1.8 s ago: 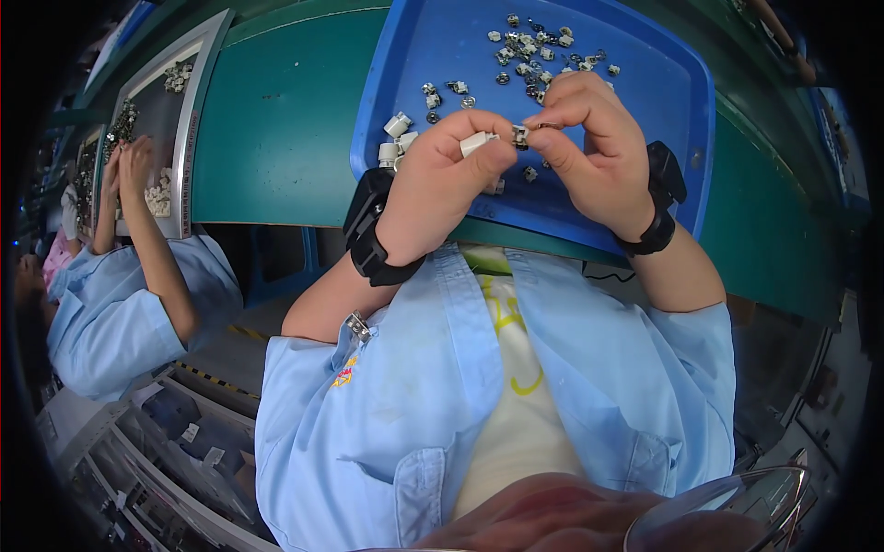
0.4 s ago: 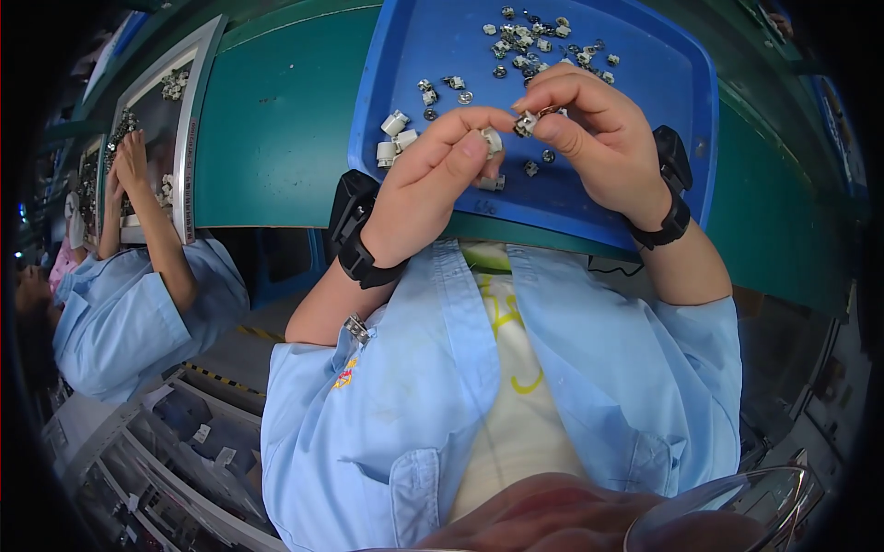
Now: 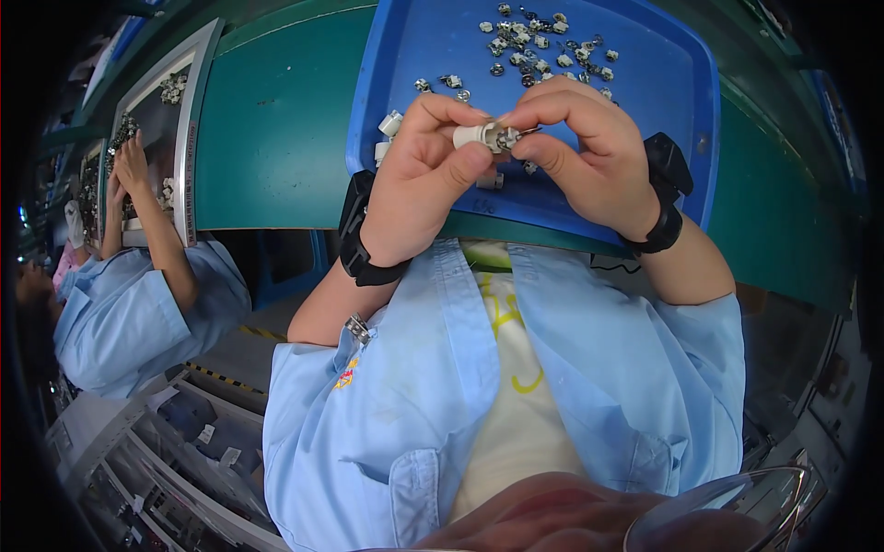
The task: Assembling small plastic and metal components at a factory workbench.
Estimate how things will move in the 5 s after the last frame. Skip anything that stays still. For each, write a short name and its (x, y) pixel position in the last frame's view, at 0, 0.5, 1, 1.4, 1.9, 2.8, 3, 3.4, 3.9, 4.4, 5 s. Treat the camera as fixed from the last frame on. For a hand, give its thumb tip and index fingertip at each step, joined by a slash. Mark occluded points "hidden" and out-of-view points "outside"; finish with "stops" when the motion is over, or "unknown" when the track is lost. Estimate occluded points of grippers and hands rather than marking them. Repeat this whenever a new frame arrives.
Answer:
white cylindrical socket housing: (474, 138) (475, 146) (474, 150) (473, 153) (472, 157) (469, 160) (468, 161) (467, 156) (468, 157) (464, 155) (459, 153)
small plastic and metal insert: (507, 137) (499, 144) (499, 147) (498, 149) (498, 153) (496, 155) (496, 156) (493, 152) (495, 153) (490, 150) (483, 147)
left hand: (476, 149)/(481, 114) (496, 170)/(487, 117) (497, 183)/(485, 123) (500, 185)/(485, 126) (497, 188)/(481, 131) (491, 186)/(478, 136) (492, 187)/(478, 137) (493, 184)/(477, 136) (492, 189)/(475, 134) (492, 183)/(472, 133) (484, 178)/(464, 137)
right hand: (517, 155)/(512, 124) (512, 165)/(506, 131) (512, 167)/(506, 135) stops

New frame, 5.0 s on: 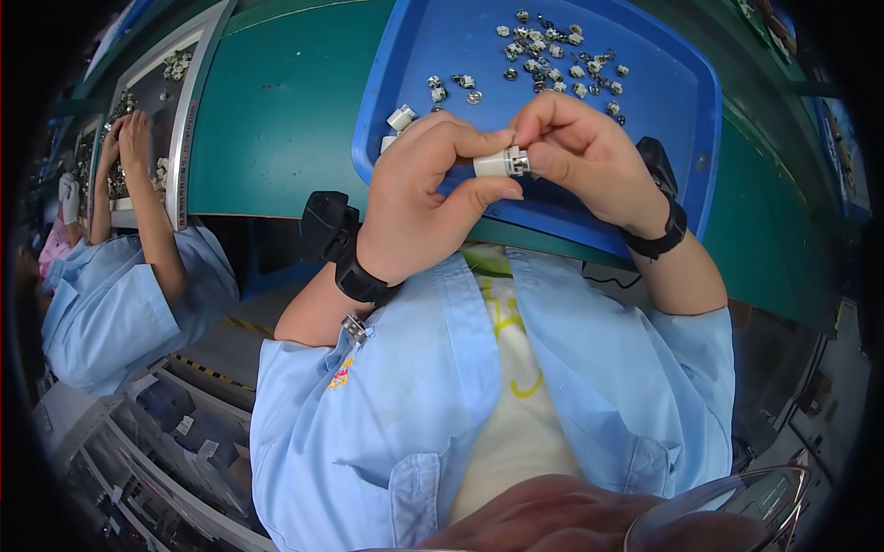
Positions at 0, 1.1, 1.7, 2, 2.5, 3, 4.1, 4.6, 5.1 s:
white cylindrical socket housing: (492, 164) (501, 151) (500, 157) (508, 164) (518, 178) (519, 173) (563, 25) hidden hidden
small plastic and metal insert: (518, 161) (528, 148) (514, 149) (525, 169) (530, 195) (531, 194) hidden hidden hidden
left hand: (515, 193)/(500, 149) (532, 182)/(514, 129) (529, 192)/(511, 135) (520, 197)/(516, 121) (519, 200)/(513, 93) (512, 194)/(514, 99) (509, 135)/(507, 95) (507, 151)/(504, 119) (506, 153)/(502, 128)
right hand: (539, 154)/(515, 145) (558, 150)/(529, 153) (536, 159)/(511, 148) (539, 193)/(508, 136) (516, 226)/(502, 161) (516, 228)/(498, 158) (560, 36)/(557, 2) outside outside

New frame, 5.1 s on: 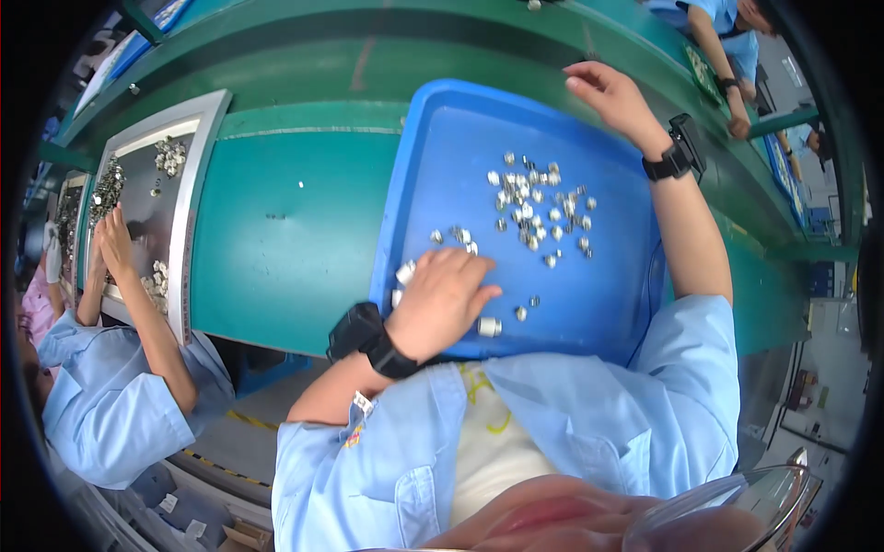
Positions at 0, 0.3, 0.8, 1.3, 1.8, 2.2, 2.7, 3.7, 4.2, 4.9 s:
white cylindrical socket housing: (406, 272) (406, 272) hidden hidden hidden hidden hidden hidden (488, 323) (487, 326)
small plastic and metal insert: (439, 249) (439, 249) (439, 249) (439, 249) (443, 270) (472, 274) (509, 279) (506, 286) stops
left hand: (492, 294)/(489, 271) (494, 284)/(494, 265) (431, 240)/(424, 221) (416, 255)/(425, 230) (453, 276)/(452, 245) (505, 279)/(513, 272) (498, 286)/(512, 279) (498, 284)/(508, 284) (497, 289)/(510, 288) (493, 290)/(508, 294)
right hand: (571, 86)/(570, 76) (549, 237)/(543, 219) (464, 262)/(462, 245) (450, 254)/(450, 241) (501, 242)/(489, 229) (520, 279)/(511, 266) (524, 280)/(525, 275) (526, 292)/(528, 284) (523, 291)/(520, 281) (512, 286)/(509, 276)

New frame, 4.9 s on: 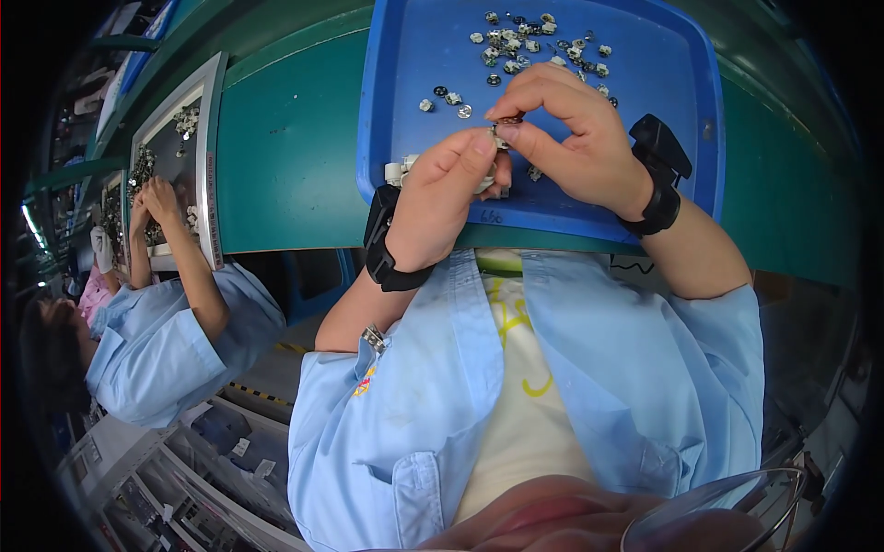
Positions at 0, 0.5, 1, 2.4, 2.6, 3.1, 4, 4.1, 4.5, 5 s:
white cylindrical socket housing: (485, 182) (477, 170) hidden (467, 167) (462, 165) (458, 172) (479, 131) (484, 135) (480, 152) (488, 163)
small plastic and metal insert: (499, 137) (484, 126) (506, 143) (496, 137) (490, 135) (500, 139) (512, 109) (510, 115) (495, 146) (504, 160)
small round metal disc: hidden (482, 115) (509, 133) hidden hidden hidden hidden hidden hidden hidden
left hand: (484, 136)/(514, 146) (467, 127)/(499, 131) (496, 147)/(518, 148) (510, 151)/(516, 134) (504, 146)/(504, 117) (499, 161)/(484, 125) (481, 132)/(481, 113) (477, 134)/(482, 117) (454, 128)/(482, 131) (457, 136)/(480, 147)
right hand: (512, 131)/(502, 117) (512, 133)/(504, 116) (525, 145)/(500, 129) (516, 141)/(507, 125) (519, 141)/(508, 123) (513, 140)/(498, 129) (527, 123)/(504, 104) (529, 123)/(505, 102) (518, 148)/(492, 125) (523, 167)/(506, 138)

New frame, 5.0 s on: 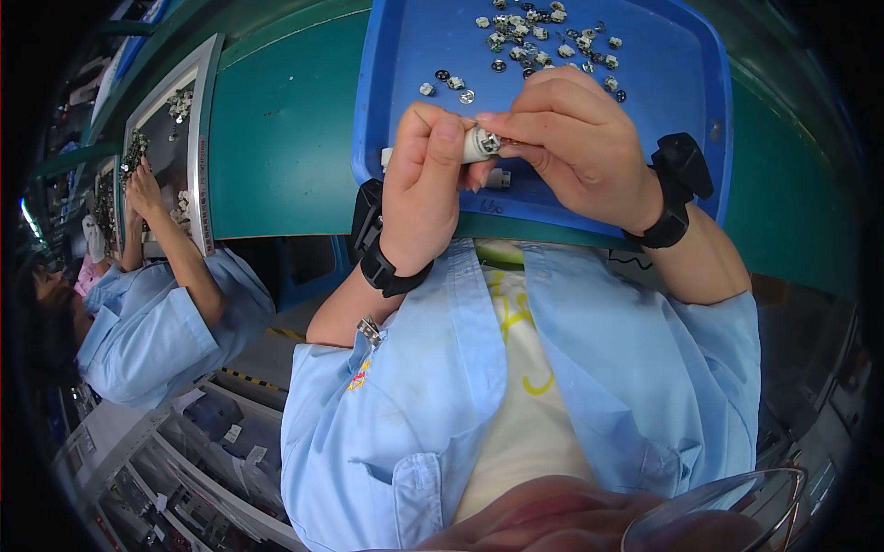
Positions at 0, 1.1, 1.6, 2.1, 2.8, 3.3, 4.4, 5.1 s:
white cylindrical socket housing: (475, 145) (473, 149) (472, 157) (474, 150) (474, 159) (479, 170) (465, 158) (495, 254)
small plastic and metal insert: (490, 142) (492, 148) (487, 157) (487, 148) (483, 158) (487, 170) (469, 137) (483, 241)
left hand: (445, 118)/(468, 130) (446, 118)/(460, 139) (450, 128)/(452, 144) (454, 126)/(452, 142) (456, 130)/(453, 144) (464, 141)/(464, 148) (458, 176)/(459, 137) (478, 241)/(498, 222)

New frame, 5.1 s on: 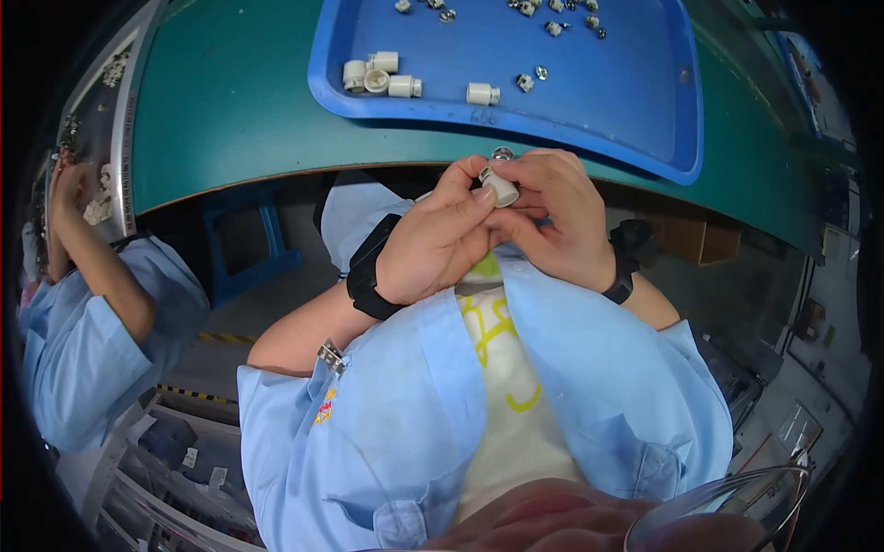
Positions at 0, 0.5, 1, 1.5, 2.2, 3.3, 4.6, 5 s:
white cylindrical socket housing: (501, 190) (502, 183) (491, 171) (486, 156) (500, 174) (569, 178) hidden hidden
small plastic and metal insert: (486, 175) (503, 173) hidden hidden hidden (545, 173) hidden hidden
left hand: (482, 175)/(496, 159) (489, 178)/(517, 189) (497, 184)/(526, 196) (504, 183)/(529, 201) (498, 187)/(525, 196) (517, 178)/(533, 166) (353, 60)/(356, 56) (348, 49)/(350, 43)
right hand: (498, 214)/(502, 171) (506, 200)/(518, 183) (511, 203)/(522, 189) (520, 215)/(524, 196) (516, 201)/(531, 182) (537, 204)/(565, 160) unknown

